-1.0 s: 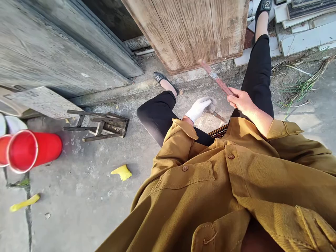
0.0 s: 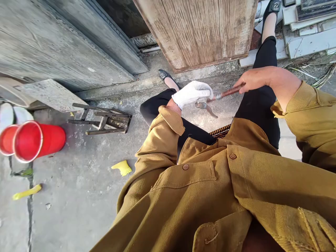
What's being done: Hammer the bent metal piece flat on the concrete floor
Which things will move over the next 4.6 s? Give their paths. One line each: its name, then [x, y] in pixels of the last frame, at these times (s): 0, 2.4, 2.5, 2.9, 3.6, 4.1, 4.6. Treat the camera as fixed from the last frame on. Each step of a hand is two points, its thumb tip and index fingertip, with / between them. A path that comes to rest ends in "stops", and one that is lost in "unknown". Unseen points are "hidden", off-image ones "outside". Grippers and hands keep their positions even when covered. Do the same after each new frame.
straight wooden stick wound with wire: [227, 93] [181, 101] [164, 94] [130, 68] [194, 83] [210, 74] [226, 115]
forked wooden stick wound with wire: [206, 106] [224, 70] [227, 74] [219, 98] [206, 97] [210, 104] [213, 111]
left hand: [214, 92]/[211, 98] [170, 78]/[181, 95] [148, 72]/[162, 87] [103, 50]/[128, 63] [199, 74]/[204, 85] [213, 100]/[213, 103] [212, 102]/[211, 103]
right hand: [233, 76]/[234, 76] [223, 51]/[216, 66] [227, 51]/[216, 69] [210, 97]/[216, 101] [201, 92]/[209, 95] [218, 81]/[219, 84] [237, 109]/[233, 109]

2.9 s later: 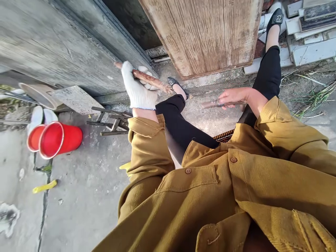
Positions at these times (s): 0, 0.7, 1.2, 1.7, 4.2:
straight wooden stick wound with wire: [144, 77] [200, 90] [215, 81] [230, 119] [225, 60]
forked wooden stick wound with wire: [223, 104] [210, 102] [214, 109] [217, 115] [221, 115]
left hand: [123, 62]/[142, 73] [205, 81]/[209, 91] [217, 105]/[217, 108] [216, 107]/[215, 108] [227, 107]/[225, 110]
right hand: [214, 102]/[220, 106] [206, 98]/[213, 100] [223, 88]/[223, 90] [240, 114]/[237, 114] [238, 71]/[242, 74]

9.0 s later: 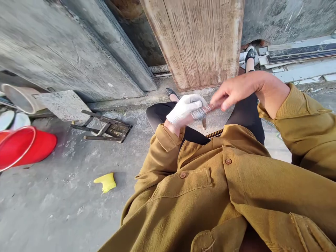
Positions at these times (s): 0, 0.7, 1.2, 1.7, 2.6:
straight wooden stick wound with wire: [202, 112] [220, 125] [193, 76] hidden hidden
forked wooden stick wound with wire: [204, 121] [191, 118] [198, 106] [196, 103] [193, 100]
left hand: [205, 102]/[205, 106] [195, 102]/[197, 105] [200, 106]/[204, 108] [201, 96]/[202, 97] [194, 96]/[196, 99]
right hand: [204, 80]/[207, 83] [207, 79]/[212, 77] [204, 82]/[208, 86] unknown

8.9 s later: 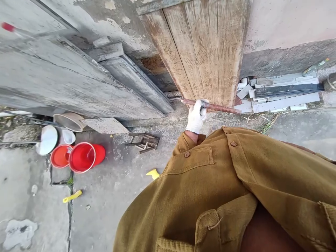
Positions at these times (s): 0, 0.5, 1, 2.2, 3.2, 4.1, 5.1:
straight wooden stick wound with wire: [211, 106] [212, 104] [212, 95] [225, 118] [218, 99] [217, 101] [215, 114]
left hand: [199, 97]/[208, 102] [203, 95]/[211, 101] [212, 98]/[214, 100] [209, 98]/[212, 102] [212, 96]/[212, 99] [211, 94]/[212, 98] [202, 89]/[204, 93]

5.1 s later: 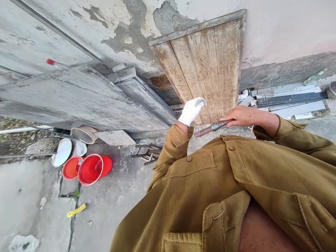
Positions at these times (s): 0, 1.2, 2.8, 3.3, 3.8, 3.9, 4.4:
straight wooden stick wound with wire: [216, 126] [223, 94] [228, 112] [240, 71] [227, 123] [225, 126] [230, 98]
left hand: [203, 104]/[206, 107] [219, 118]/[221, 122] [215, 110]/[218, 112] [227, 120]/[228, 124] [210, 107]/[213, 109] [210, 106]/[213, 109] [223, 118]/[225, 119]
right hand: [226, 125]/[218, 124] [233, 100]/[226, 94] [234, 108]/[235, 106] [247, 86]/[240, 76] [234, 126]/[230, 125] [236, 127]/[229, 126] [238, 100]/[236, 95]

